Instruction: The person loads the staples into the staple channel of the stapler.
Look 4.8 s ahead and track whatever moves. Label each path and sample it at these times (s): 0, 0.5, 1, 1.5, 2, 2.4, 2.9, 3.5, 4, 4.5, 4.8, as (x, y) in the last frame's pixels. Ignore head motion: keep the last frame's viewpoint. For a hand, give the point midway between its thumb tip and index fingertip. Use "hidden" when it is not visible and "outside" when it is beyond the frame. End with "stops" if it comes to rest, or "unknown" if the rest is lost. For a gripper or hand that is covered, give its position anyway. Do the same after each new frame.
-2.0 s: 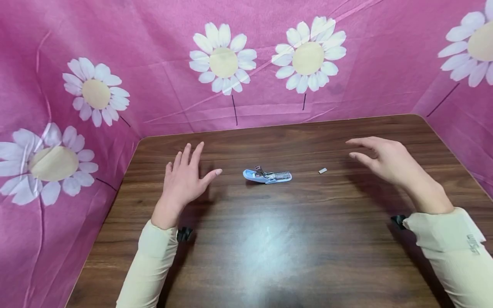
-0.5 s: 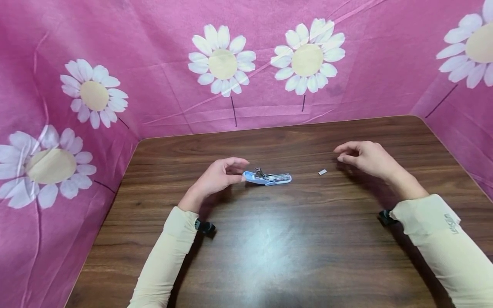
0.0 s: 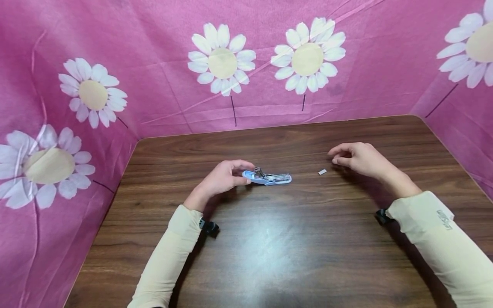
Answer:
small silver strip of staples: (322, 172) (322, 172) (322, 172) (323, 172) (322, 173) (322, 173) (320, 171) (319, 168) (317, 164) (314, 161) (312, 161)
right hand: (338, 158) (332, 162) (333, 167) (333, 173) (330, 175) (329, 174) (328, 171) (327, 167) (325, 164) (321, 161) (318, 161)

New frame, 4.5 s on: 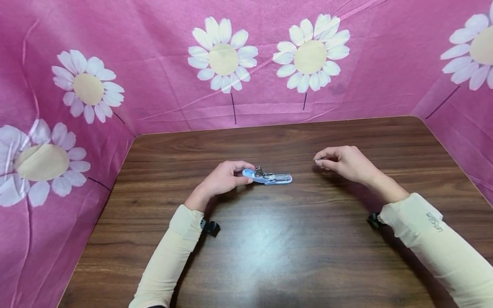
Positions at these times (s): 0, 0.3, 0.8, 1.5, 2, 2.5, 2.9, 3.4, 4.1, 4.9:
small silver strip of staples: (316, 161) (313, 161) (310, 161) (302, 163) (298, 164) (294, 164) (293, 166) (290, 167) (286, 171) (282, 173)
right hand: (322, 161) (320, 161) (316, 161) (309, 163) (305, 164) (300, 164) (299, 165) (295, 168) (290, 172) (287, 174)

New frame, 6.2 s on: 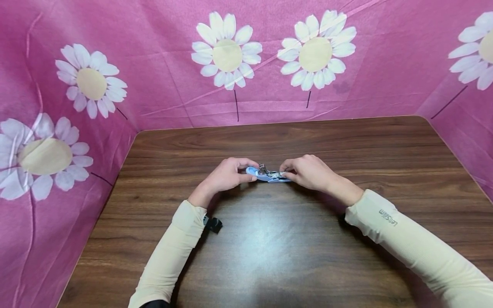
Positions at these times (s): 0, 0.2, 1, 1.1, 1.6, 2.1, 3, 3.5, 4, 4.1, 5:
light blue stapler: (270, 175) (270, 175) (270, 175) (270, 175) (270, 175) (270, 176) (271, 177) (273, 176) (274, 174) (275, 174) (280, 173)
left hand: (263, 174) (263, 174) (263, 174) (263, 174) (263, 174) (263, 174) (264, 174) (267, 172) (272, 167) (274, 166) (284, 170)

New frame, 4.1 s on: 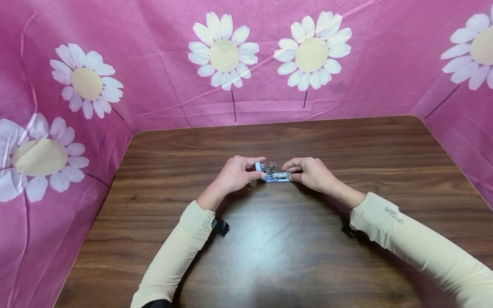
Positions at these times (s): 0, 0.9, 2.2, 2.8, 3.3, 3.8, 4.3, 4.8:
light blue stapler: (273, 174) (278, 173) (281, 173) stops
left hand: (271, 166) (281, 170) (288, 176) stops

